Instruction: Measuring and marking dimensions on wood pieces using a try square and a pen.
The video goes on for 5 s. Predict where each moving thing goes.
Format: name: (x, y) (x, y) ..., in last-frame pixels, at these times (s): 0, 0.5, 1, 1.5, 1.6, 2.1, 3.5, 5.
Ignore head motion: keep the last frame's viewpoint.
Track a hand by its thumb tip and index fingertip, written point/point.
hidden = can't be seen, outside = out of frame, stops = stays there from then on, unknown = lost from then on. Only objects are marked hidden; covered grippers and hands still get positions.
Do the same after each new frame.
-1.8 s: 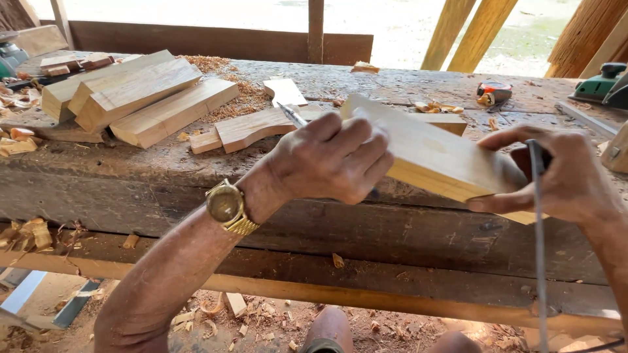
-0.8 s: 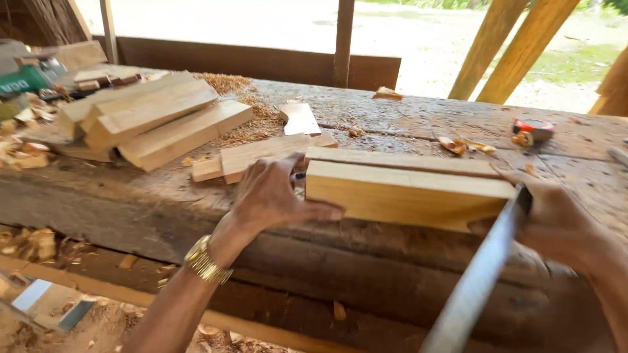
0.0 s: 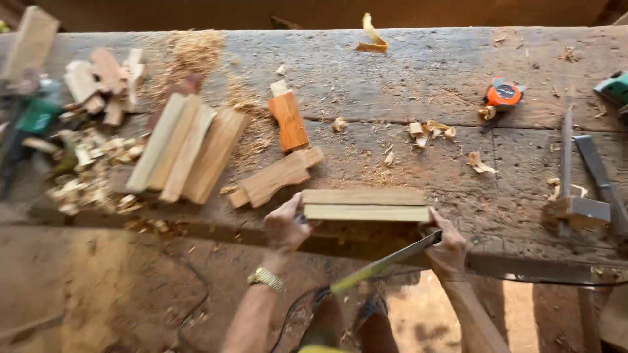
pale yellow wood block: (366, 213) (387, 212) (389, 207) (388, 201) (388, 198) (391, 201) (377, 197) (373, 195)
light tan wood block: (364, 197) (385, 194) (387, 191) (388, 184) (388, 181) (391, 185) (380, 183) (390, 184)
try square with black handle: (397, 257) (419, 235) (433, 241) (415, 240) (415, 239) (433, 237) (503, 197) (342, 181)
light blue pen: (301, 219) (328, 212) (333, 198) (318, 194) (318, 190) (332, 193) (300, 194) (325, 208)
left hand: (324, 218)/(308, 197) (325, 220)/(324, 196) (327, 209)/(322, 180) (331, 202)/(326, 186) (334, 202)/(323, 185) (322, 203)/(331, 176) (314, 177)/(306, 184) (339, 190)/(341, 199)
right hand: (417, 230)/(431, 206) (418, 208)/(446, 204) (420, 210)/(448, 203) (422, 201)/(451, 191) (423, 200)/(452, 189) (432, 198)/(458, 186) (433, 177)/(454, 174) (349, 165)/(346, 158)

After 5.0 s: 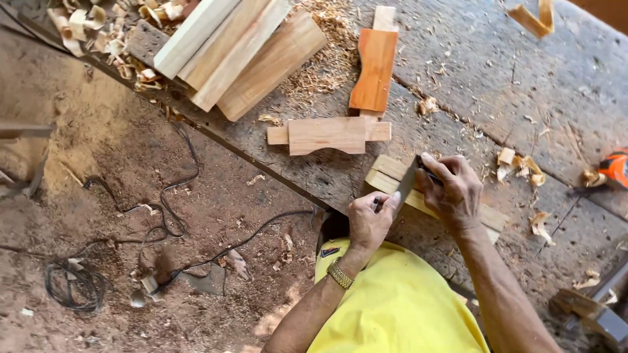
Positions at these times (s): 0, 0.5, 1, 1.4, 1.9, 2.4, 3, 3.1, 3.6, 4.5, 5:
try square with black handle: (406, 184) (406, 182) (405, 188) (405, 188) (401, 191) (395, 199) (402, 193) (403, 191) (398, 212) outside (510, 292)
light blue pen: (376, 203) (374, 198) (373, 198) (375, 199) (373, 197) (375, 207) (392, 200) (389, 201) (336, 226) outside (513, 325)
left hand: (399, 194)/(396, 205) (397, 191)/(397, 201) (396, 191)/(397, 203) (397, 190)/(396, 203) (397, 191)/(395, 202) (376, 198)/(389, 188) (410, 172)/(410, 184) (403, 177)/(405, 189) (351, 225)/(347, 222) outside/(529, 340) (517, 229)/(522, 216)
right hand: (421, 168)/(424, 160) (423, 165)/(423, 154) (424, 167)/(423, 155) (423, 169)/(422, 156) (408, 199)/(409, 172) (408, 202)/(411, 176) (409, 204)/(412, 179) (411, 204)/(412, 179) (413, 207)/(422, 177) outside/(516, 341) (519, 318)/(541, 309)

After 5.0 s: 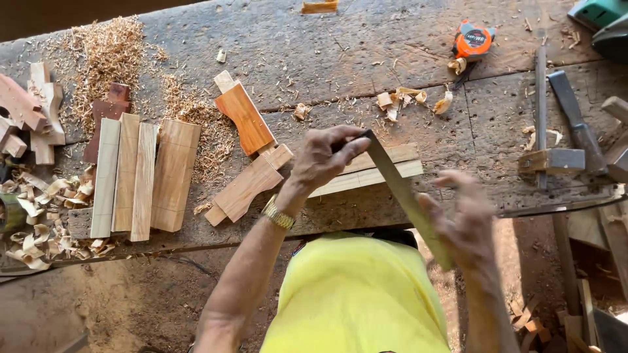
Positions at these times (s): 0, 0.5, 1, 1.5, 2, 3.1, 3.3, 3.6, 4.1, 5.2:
pale yellow wood block: (363, 178) (363, 178) (363, 178) (363, 178) (363, 178) (363, 178) (363, 178) (363, 178) (353, 163) (342, 169)
light tan wood block: (361, 161) (361, 161) (361, 161) (361, 161) (361, 161) (361, 161) (361, 161) (361, 161) (365, 183) hidden
try square with black handle: (400, 188) (385, 167) (385, 166) (385, 165) (385, 168) (387, 173) (388, 176) (395, 171) (577, 176) (366, 158)
light blue pen: (441, 209) (405, 192) (405, 184) (407, 184) (408, 183) (422, 197) (460, 207) (417, 196) (558, 233) (400, 210)
left hand: (364, 143)/(364, 132) (376, 137)/(377, 123) (374, 139)/(379, 120) (374, 139)/(379, 120) (386, 152)/(381, 117) (385, 152)/(379, 120) (384, 156)/(379, 123) (383, 183)/(365, 133) (341, 171)/(341, 171) (372, 221)/(368, 199)
right hand: (417, 202)/(435, 182) (390, 179)/(390, 183) (387, 174)/(386, 177) (387, 173)/(386, 176) (390, 175)/(393, 179) (426, 181)/(409, 186) (443, 184)/(429, 196) (396, 187)/(388, 198) (525, 201)/(525, 195) (384, 198)/(382, 195)

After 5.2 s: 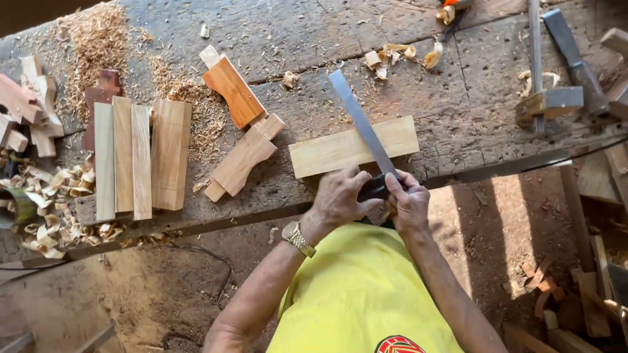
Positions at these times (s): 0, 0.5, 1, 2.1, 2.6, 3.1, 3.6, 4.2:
try square with black handle: (368, 135) (376, 114) (373, 109) (371, 107) (365, 111) (366, 113) (366, 111) (367, 139)
light blue pen: (407, 186) (404, 177) hidden hidden (412, 158) (397, 150) (397, 143) (431, 214)
left hand: (379, 200)/(373, 178) (365, 175)/(384, 138) (365, 174)/(385, 137) (363, 172)/(383, 136) (358, 177)/(376, 146) (368, 180)/(373, 149) (369, 178)/(373, 148) (358, 184)/(360, 177)
right hand: (390, 175)/(388, 172) (388, 162)/(383, 165) (387, 161)/(383, 168) (384, 161)/(379, 168) (423, 149)/(405, 133) (394, 145)/(383, 135) (391, 138)/(379, 129) (412, 200)/(399, 191)

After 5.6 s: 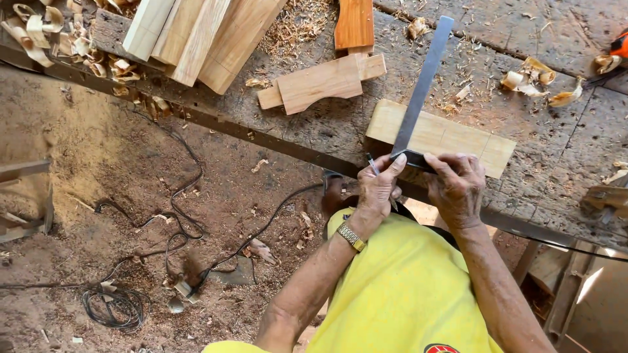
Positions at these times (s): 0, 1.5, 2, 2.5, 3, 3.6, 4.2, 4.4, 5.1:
try square with black handle: (418, 98) (418, 98) (423, 100) (425, 91) (424, 95) (472, 153) (481, 148) (518, 179) (493, 155)
light blue pen: (375, 169) (376, 166) (340, 168) (393, 139) (382, 162) (440, 174) (495, 205) (538, 219) (573, 233)
left hand: (404, 159)/(400, 158) (404, 152)/(402, 154) (351, 147)/(366, 153) (404, 118)/(410, 128) (400, 146)/(398, 151) (447, 189)/(438, 193) (481, 217)/(478, 199) (509, 246)/(501, 216) (464, 150)/(468, 144)
right hand: (426, 174)/(427, 158) (419, 166)/(407, 130) (421, 172)/(405, 140) (425, 173)/(406, 143) (424, 174)/(405, 143) (477, 195)/(491, 182) (503, 201)/(490, 201) (563, 216)/(548, 216) (574, 217)/(538, 205)

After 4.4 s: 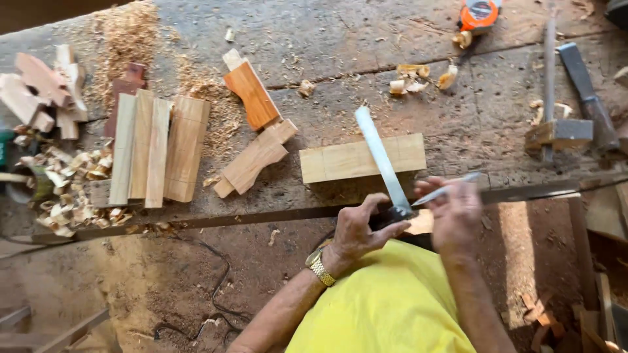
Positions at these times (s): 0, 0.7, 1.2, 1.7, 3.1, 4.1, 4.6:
try square with black handle: (386, 169) (373, 157) (366, 150) (366, 148) (363, 158) (381, 107) (391, 119)
light blue pen: (444, 189) (484, 188) (468, 163) (453, 162) (458, 159) (414, 198) (412, 183)
left hand: (408, 225)/(390, 203) (295, 175)/(308, 167) (358, 151)/(358, 145) (358, 152)/(360, 144) (361, 184)/(349, 147) (380, 108)/(386, 125) (381, 188)/(403, 142)
right hand: (460, 178)/(451, 183) (474, 173)/(445, 177) (459, 148)/(434, 146) (445, 147)/(437, 145) (455, 147)/(444, 142) (387, 188)/(391, 178) (397, 170)/(397, 174)

